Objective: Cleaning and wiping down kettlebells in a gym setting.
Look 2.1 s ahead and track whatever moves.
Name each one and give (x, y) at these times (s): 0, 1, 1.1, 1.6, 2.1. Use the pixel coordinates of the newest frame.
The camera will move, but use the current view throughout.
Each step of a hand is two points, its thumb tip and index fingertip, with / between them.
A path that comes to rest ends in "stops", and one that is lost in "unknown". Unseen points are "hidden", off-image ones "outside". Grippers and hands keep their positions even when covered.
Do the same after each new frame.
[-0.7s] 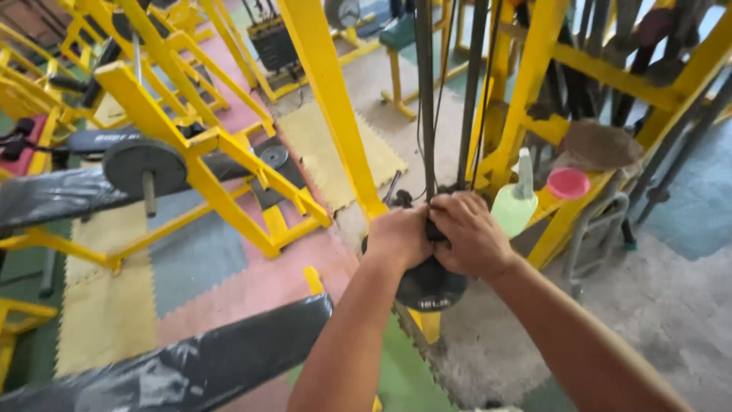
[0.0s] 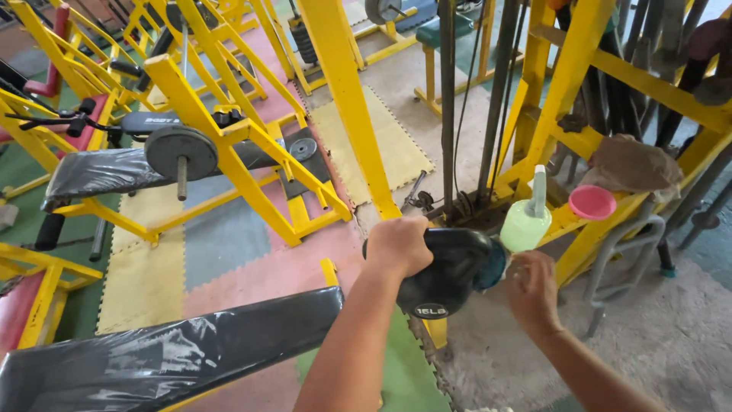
light green spray bottle: (526, 219) (533, 244) (538, 266) (550, 357) (544, 388)
right hand: (517, 275)/(520, 257) (529, 239)/(554, 213) (533, 258)/(556, 221) (533, 339)/(536, 301) (520, 371)/(504, 322)

